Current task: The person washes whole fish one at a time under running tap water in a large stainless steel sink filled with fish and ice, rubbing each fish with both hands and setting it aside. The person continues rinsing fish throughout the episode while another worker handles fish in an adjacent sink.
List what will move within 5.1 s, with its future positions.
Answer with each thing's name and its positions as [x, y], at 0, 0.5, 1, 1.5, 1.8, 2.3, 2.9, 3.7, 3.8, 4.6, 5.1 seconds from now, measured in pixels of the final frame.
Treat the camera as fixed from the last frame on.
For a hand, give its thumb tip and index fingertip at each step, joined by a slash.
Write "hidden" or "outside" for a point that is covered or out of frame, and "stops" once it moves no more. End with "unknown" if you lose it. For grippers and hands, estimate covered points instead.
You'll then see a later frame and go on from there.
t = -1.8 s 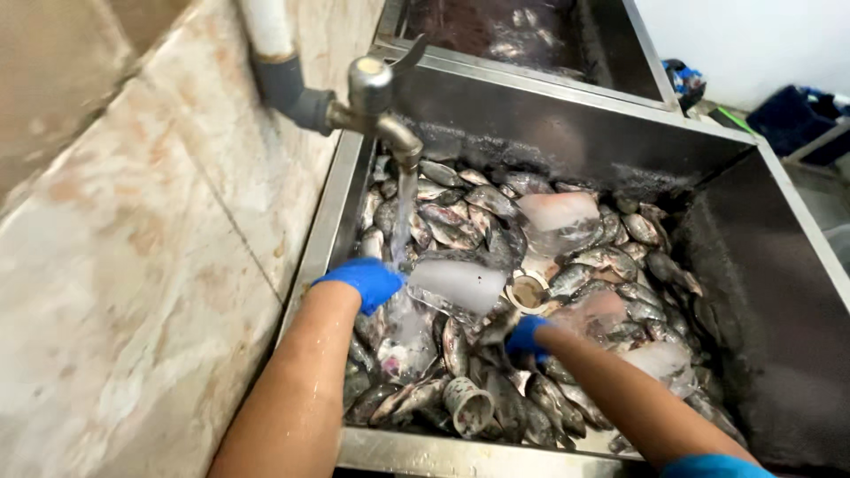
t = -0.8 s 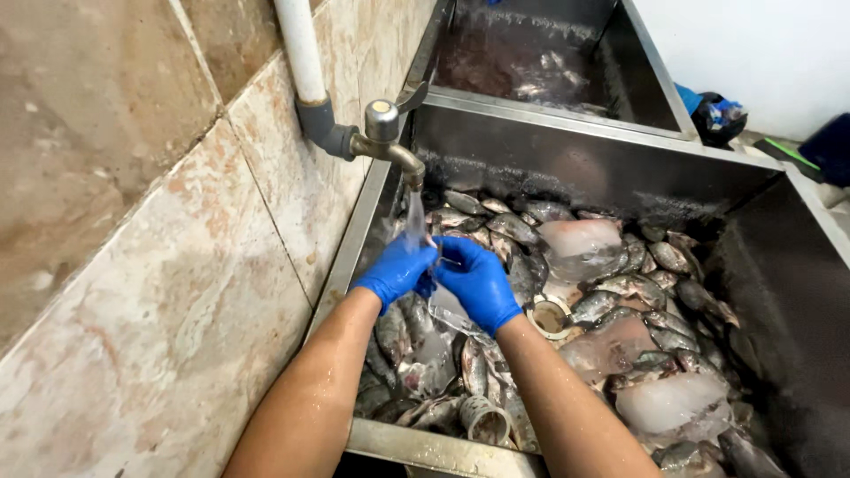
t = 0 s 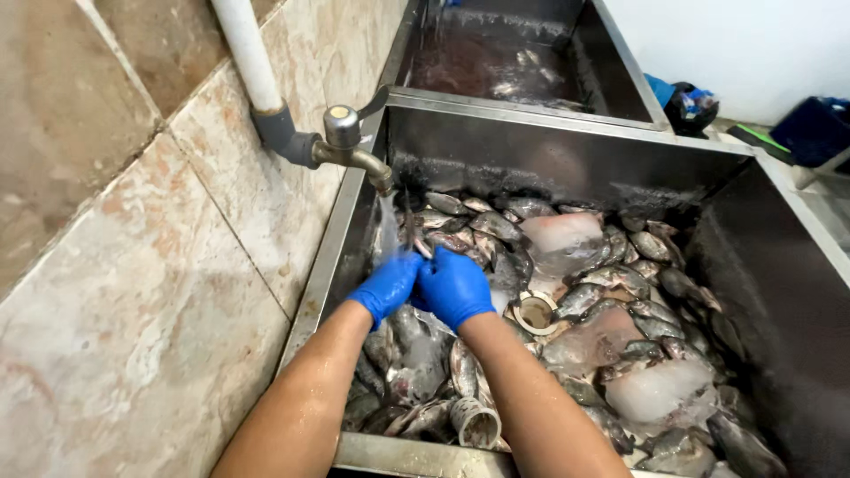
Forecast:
small gray tilapia: [416, 243] [426, 264] [432, 232] [449, 232] [449, 237] [409, 244] [414, 251] [432, 247] [433, 244] [430, 249] [406, 261]
left hand: [419, 256]/[431, 267] [431, 288]/[445, 285] [432, 265]/[435, 258] [444, 268]/[435, 243] [439, 251]/[438, 262] [405, 232]/[410, 241] [402, 245]/[397, 253] [426, 243]/[405, 228] [426, 238]/[406, 227] [424, 273]/[421, 238] [407, 240]/[413, 254]
right hand: [421, 262]/[430, 267] [442, 281]/[437, 284] [435, 244]/[444, 245] [457, 238]/[462, 252] [446, 255]/[453, 258] [409, 258]/[411, 250] [404, 286]/[401, 286] [417, 271]/[418, 287] [418, 269]/[427, 283] [431, 269]/[447, 287] [411, 259]/[426, 239]

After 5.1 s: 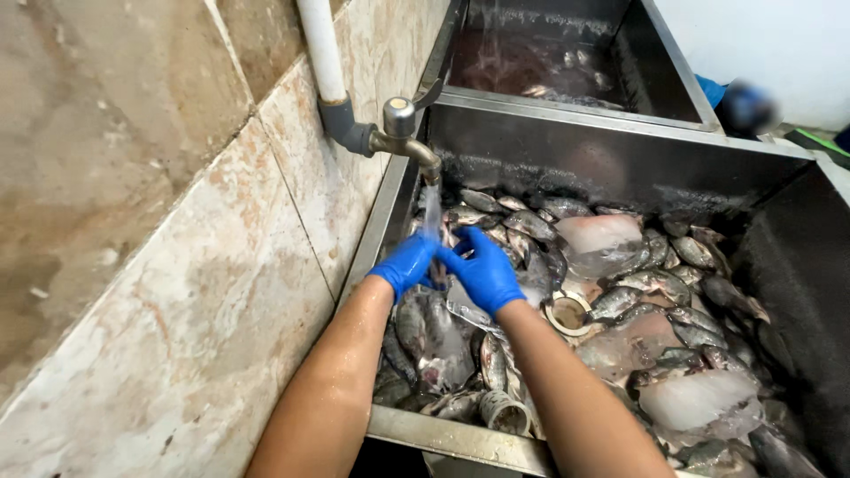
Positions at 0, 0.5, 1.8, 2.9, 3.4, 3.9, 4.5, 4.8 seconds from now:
small gray tilapia: [440, 255] [441, 245] [447, 261] [509, 241] hidden hidden hidden hidden
small gray tilapia: [493, 361] [493, 361] [493, 361] [493, 361] [493, 361] [493, 361] [492, 360] [474, 280]
left hand: [441, 235]/[447, 249] [428, 227]/[438, 238] [445, 256]/[443, 258] [451, 263]/[457, 246] [427, 300]/[403, 311] [428, 303]/[400, 319] [448, 304]/[431, 299] [459, 280]/[442, 303]
right hand: [445, 254]/[461, 234] [453, 242]/[454, 255] [454, 251]/[456, 258] [522, 239]/[518, 245] unknown

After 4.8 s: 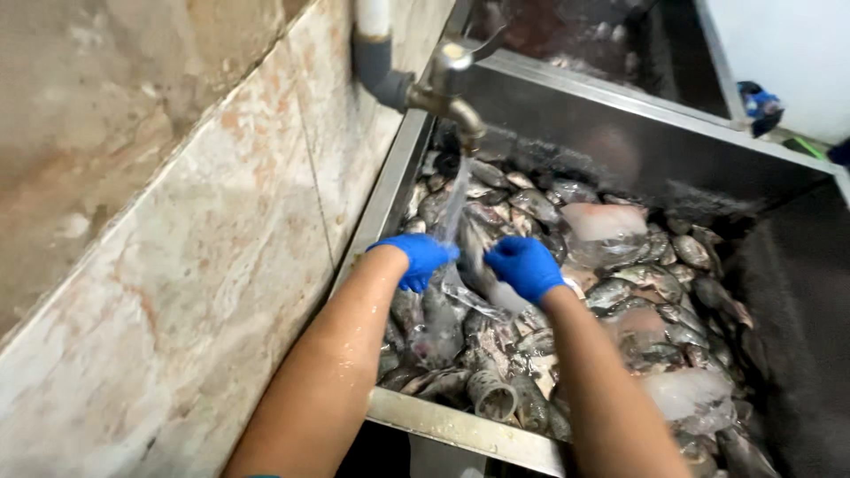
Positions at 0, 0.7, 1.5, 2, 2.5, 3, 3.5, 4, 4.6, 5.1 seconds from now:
small gray tilapia: [475, 256] [458, 215] [463, 218] [479, 222] [490, 214] [462, 190] [453, 210] [456, 205] [470, 212] [458, 219]
left hand: [456, 252]/[434, 273] [458, 203]/[471, 221] [465, 231]/[470, 246] [478, 235]/[479, 243] [471, 246]/[466, 224] [455, 191]/[452, 206] [442, 215]/[437, 219] [440, 197]/[441, 220] [452, 203]/[455, 226] [456, 208]/[440, 204]
right hand: [489, 259]/[496, 267] [455, 238]/[456, 213] [456, 234]/[465, 226] [484, 213]/[492, 211] [491, 224]/[496, 229] [453, 218]/[464, 199] [438, 244]/[432, 243] [434, 234]/[425, 228] [447, 237]/[435, 240] [441, 232]/[429, 238]

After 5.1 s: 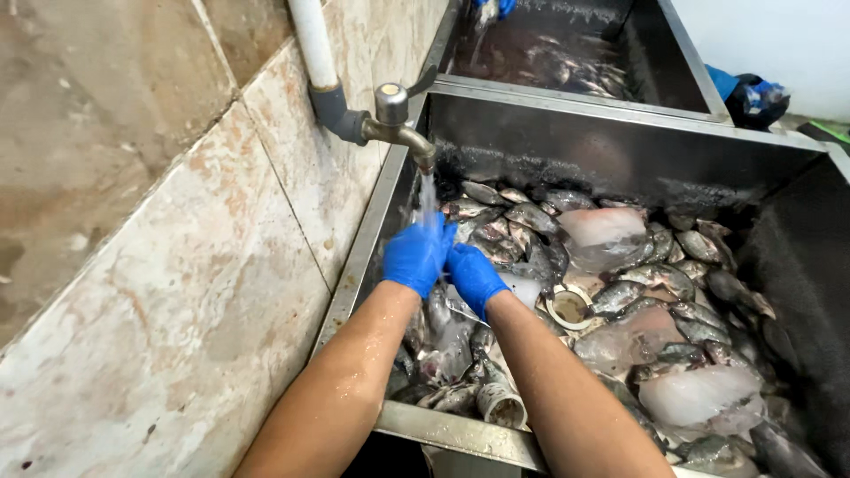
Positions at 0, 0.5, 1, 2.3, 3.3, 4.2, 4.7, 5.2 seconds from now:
small gray tilapia: [453, 239] [458, 235] [467, 246] [443, 230] [457, 222] [456, 213] [458, 239] outside
left hand: [453, 229]/[439, 228] [451, 224]/[440, 218] [460, 271]/[468, 256] [451, 241]/[444, 236] [462, 255]/[465, 264] [452, 229]/[455, 241] [417, 224]/[423, 249] [400, 271]/[388, 283]
right hand: [444, 254]/[432, 261] [440, 259]/[433, 263] [473, 259]/[463, 271] [434, 249]/[442, 246] [462, 229]/[463, 240] [475, 224]/[489, 213] [469, 244]/[473, 252] outside

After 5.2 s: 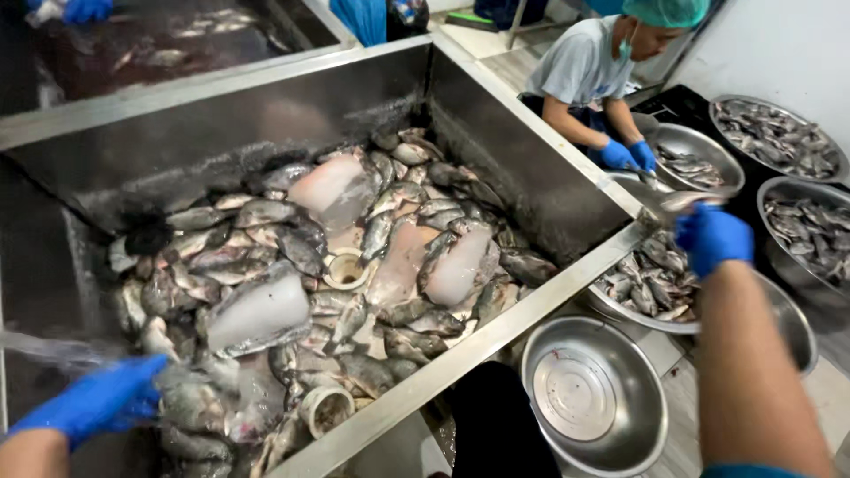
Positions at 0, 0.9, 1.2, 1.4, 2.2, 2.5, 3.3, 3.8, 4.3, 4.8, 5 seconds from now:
small gray tilapia: hidden hidden [357, 349] [340, 341] [178, 291] [181, 288] [197, 255] [198, 282] [174, 280] [169, 285] [146, 284]
left hand: [167, 356]/[170, 374] [215, 362]/[204, 373] [229, 342]/[218, 357] [225, 337]/[217, 354] [184, 285]/[197, 290] [200, 290]/[225, 302] [218, 283]/[217, 275] [183, 262]/[215, 283] [158, 270]/[188, 290] [147, 279]/[173, 298] [128, 282]/[156, 302]
right hand: [691, 194]/[696, 201] [390, 318]/[380, 308] [375, 354]/[370, 345] [349, 350]/[351, 339] [183, 315]/[184, 300] [190, 300]/[202, 291] [207, 269]/[212, 255] [194, 275]/[206, 260] [177, 303]/[176, 308] [169, 314]/[165, 321] [151, 317]/[151, 323]

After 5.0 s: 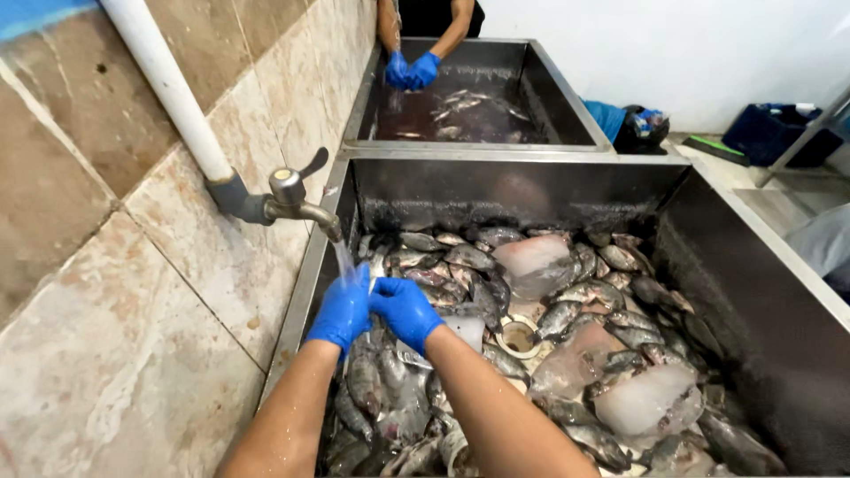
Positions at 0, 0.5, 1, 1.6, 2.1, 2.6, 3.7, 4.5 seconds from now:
small gray tilapia: [375, 275] [385, 285] [387, 286] [371, 288] [392, 295] [386, 292] [391, 293] hidden
left hand: [367, 268]/[371, 290] [380, 285]/[369, 289] [377, 281]/[379, 285] [366, 277]/[376, 292] [391, 308]/[389, 310] [379, 287]/[378, 290] [390, 270]/[382, 254] [341, 412]/[323, 414]
right hand: [367, 299]/[364, 304] [378, 310]/[387, 318] [402, 291]/[408, 281] [377, 296]/[377, 294] [391, 283]/[396, 296] [391, 282]/[388, 291] [398, 300]/[390, 297] outside

